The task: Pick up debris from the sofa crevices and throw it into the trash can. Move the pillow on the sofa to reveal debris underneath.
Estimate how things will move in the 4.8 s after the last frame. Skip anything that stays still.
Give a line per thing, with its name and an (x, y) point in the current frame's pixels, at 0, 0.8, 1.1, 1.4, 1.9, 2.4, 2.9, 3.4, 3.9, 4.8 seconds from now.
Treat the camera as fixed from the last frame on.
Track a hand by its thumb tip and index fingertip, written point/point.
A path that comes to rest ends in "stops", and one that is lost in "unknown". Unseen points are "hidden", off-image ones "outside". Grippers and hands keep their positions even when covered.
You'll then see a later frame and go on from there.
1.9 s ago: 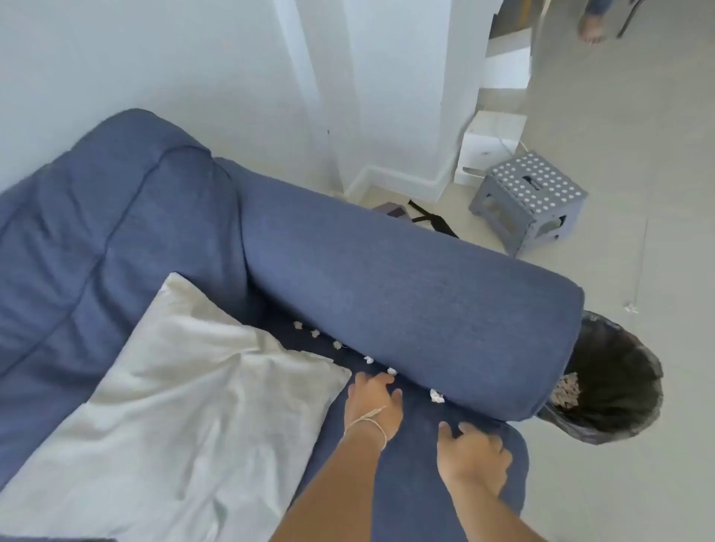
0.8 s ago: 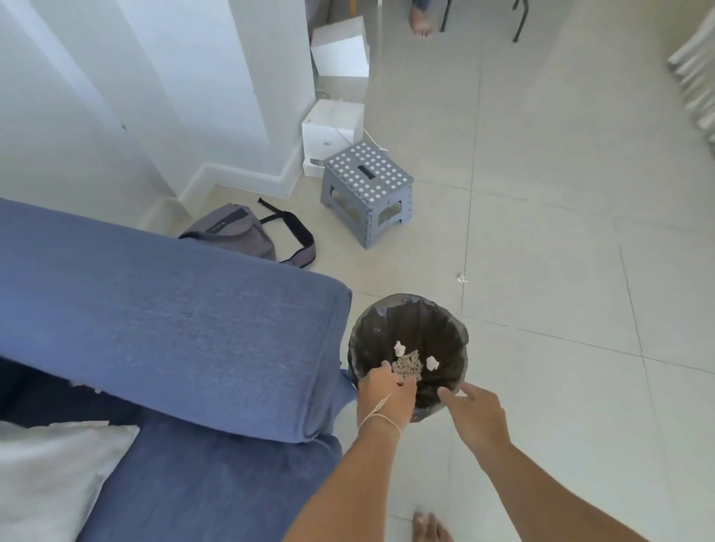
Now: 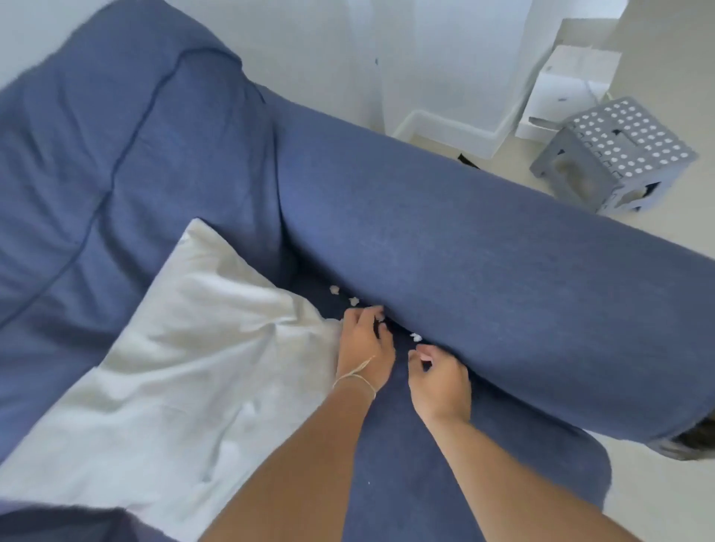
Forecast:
white crumpled paper scrap: (416, 336) (651, 406) outside hidden hidden hidden hidden hidden hidden hidden
white crumpled paper scrap: (380, 317) (492, 432) (598, 407) (702, 382) hidden hidden hidden hidden hidden hidden
white crumpled paper scrap: (354, 301) (354, 301) (354, 301) (354, 301) (354, 301) (450, 332) (585, 376) outside hidden hidden
white crumpled paper scrap: (334, 289) (334, 289) (334, 289) (334, 289) (334, 289) (332, 289) (344, 299) outside hidden hidden
white pillow: (190, 386) (190, 386) (190, 386) (190, 386) (190, 386) (190, 386) (190, 386) (190, 386) (190, 386) (250, 401)
left hand: (382, 328)/(381, 311) (494, 435)/(494, 421) outside outside/(684, 411) (438, 416)/(450, 409) (326, 295)/(316, 291) (343, 302)/(342, 306) outside (696, 481)/outside (161, 506)/(158, 508)
right hand: (415, 352)/(412, 356) (589, 439)/(572, 446) outside outside (475, 431)/(463, 425) (354, 305)/(366, 311) (374, 316)/(373, 316) outside outside (246, 390)/(264, 338)

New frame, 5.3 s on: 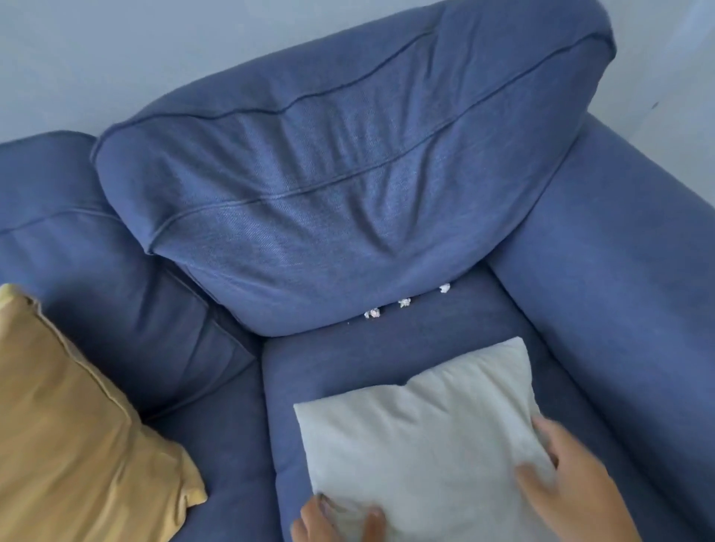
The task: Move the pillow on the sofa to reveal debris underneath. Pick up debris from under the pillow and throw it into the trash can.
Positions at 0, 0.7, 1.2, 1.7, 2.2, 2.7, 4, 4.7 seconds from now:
white crumpled paper scrap: (372, 314) (372, 313) (379, 311) (399, 329) (468, 340) (711, 505) hidden hidden
white crumpled paper scrap: (404, 302) (399, 298) (407, 302) (416, 309) (526, 330) outside hidden hidden
left hand: (272, 527)/outside (380, 305)/(368, 316) (383, 307)/(378, 311) (401, 328)/(397, 326) (475, 340)/(473, 340) outside/(695, 502) outside (449, 318)/(434, 301)
right hand: (515, 475)/(517, 422) (394, 295)/(403, 295) (406, 299)/(408, 302) (418, 306)/(416, 308) (519, 325)/(514, 329) (704, 536)/(708, 535) outside (498, 352)/(498, 349)

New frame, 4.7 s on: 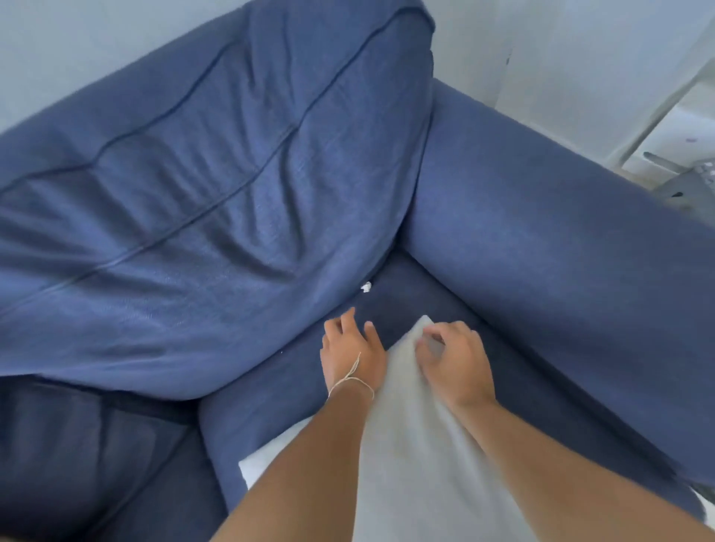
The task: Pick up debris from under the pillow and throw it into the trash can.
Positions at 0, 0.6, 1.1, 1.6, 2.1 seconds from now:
white crumpled paper scrap: (365, 287) (363, 288) (395, 273) outside outside
left hand: (367, 322)/(352, 308) (352, 350)/(332, 332) (350, 346)/(329, 327) (713, 293)/(691, 248) outside
right hand: (421, 341)/(422, 337) (360, 287)/(361, 286) (393, 271)/(392, 273) outside outside

